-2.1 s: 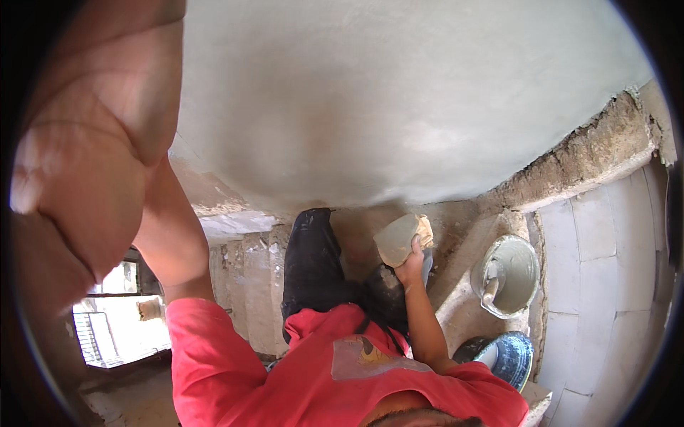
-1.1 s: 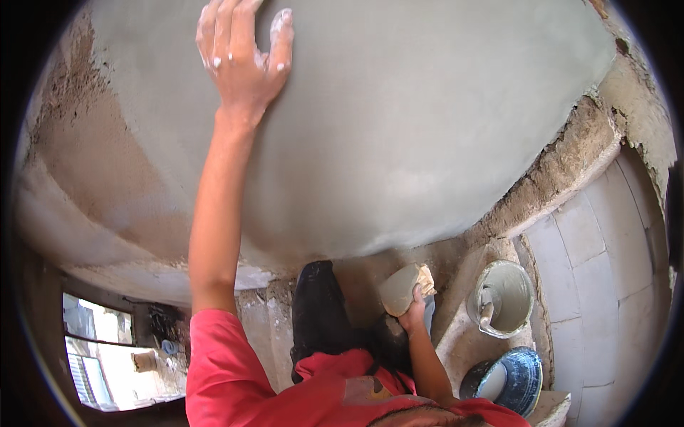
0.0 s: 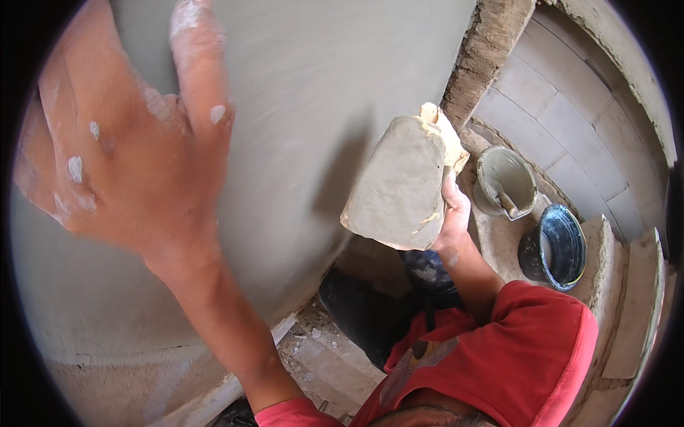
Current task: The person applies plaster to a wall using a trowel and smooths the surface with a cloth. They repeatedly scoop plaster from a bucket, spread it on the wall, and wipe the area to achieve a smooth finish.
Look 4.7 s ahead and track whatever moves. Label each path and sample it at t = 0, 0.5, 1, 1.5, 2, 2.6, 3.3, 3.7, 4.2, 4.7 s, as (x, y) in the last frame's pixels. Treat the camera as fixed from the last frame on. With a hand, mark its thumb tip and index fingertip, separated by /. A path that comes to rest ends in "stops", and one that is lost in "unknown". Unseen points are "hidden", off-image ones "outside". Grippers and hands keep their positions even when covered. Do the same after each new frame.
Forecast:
folded beige plaster-stained cloth: (404, 179) (406, 179) (406, 183) (422, 185) (423, 189) (355, 138) hidden hidden hidden hidden
right hand: (452, 175)/(414, 154) (450, 172)/(413, 154) (448, 169)/(411, 157) (448, 175)/(409, 168) (436, 188)/(404, 181) (349, 171)/(339, 126) unknown

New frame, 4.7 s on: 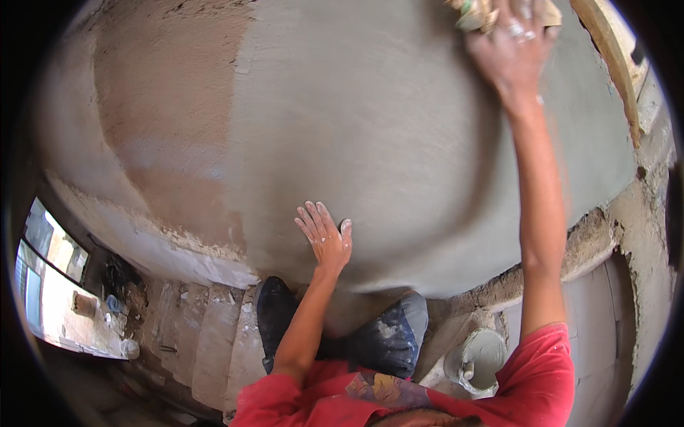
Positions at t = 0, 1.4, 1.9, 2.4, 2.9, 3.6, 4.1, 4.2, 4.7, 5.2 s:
folded beige plaster-stained cloth: (500, 13) (427, 11) (446, 64) (530, 64) (595, 103) (551, 102) (593, 108) (563, 105) (499, 158) (501, 174)
left hand: (348, 222)/(316, 203) (366, 183)/(335, 157) (363, 182)/(329, 156) unknown
right hand: (443, 42)/outside (434, 38)/outside (461, 69)/(442, 31) (522, 82)/(530, 46) (563, 97)/(575, 72) (541, 116)/(553, 86) (560, 105)/(572, 83) (533, 114)/(547, 88) (492, 171)/(500, 151) (501, 176)/(508, 154)

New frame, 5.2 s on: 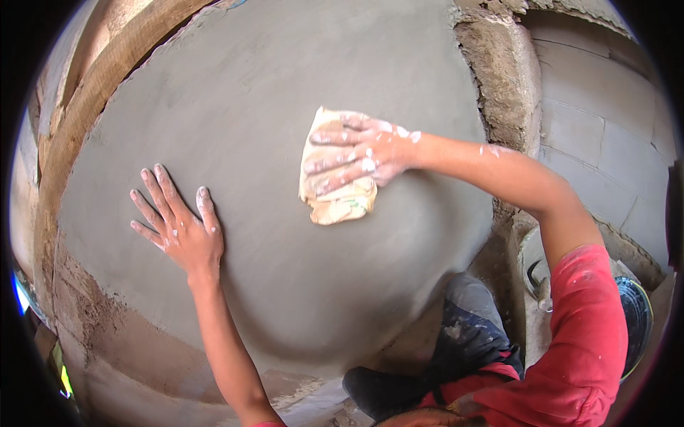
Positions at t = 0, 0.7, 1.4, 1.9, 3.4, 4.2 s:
folded beige plaster-stained cloth: (338, 165) (390, 59) (396, 92) (449, 115) (342, 222) (306, 186)
left hand: (197, 192)/(158, 166) (195, 189)/(158, 166) (197, 186)/(159, 162) (227, 220)/(194, 194) (235, 229)/(204, 202) (244, 229)/(222, 202)
right hand: (347, 160)/(312, 154) (381, 90)/(374, 64) (388, 118)/(386, 93) (408, 136)/(423, 114) (353, 208)/(326, 206) (333, 195)/(304, 200)

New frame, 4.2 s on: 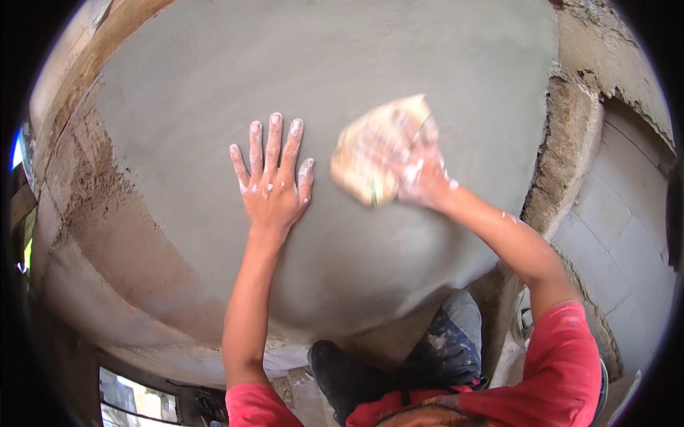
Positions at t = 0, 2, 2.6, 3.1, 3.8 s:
folded beige plaster-stained cloth: (381, 147) (371, 189) (344, 255) (336, 271) (346, 241)
left hand: (305, 160)/(299, 124) (280, 207)/(254, 175) (278, 211)/(254, 180) (265, 222)/(239, 194) (319, 303)/(292, 297)
right hand: (399, 167)/(375, 158) (359, 233)/(340, 215) (350, 260)/(329, 255) (350, 270)/(322, 268) (351, 253)/(329, 246)

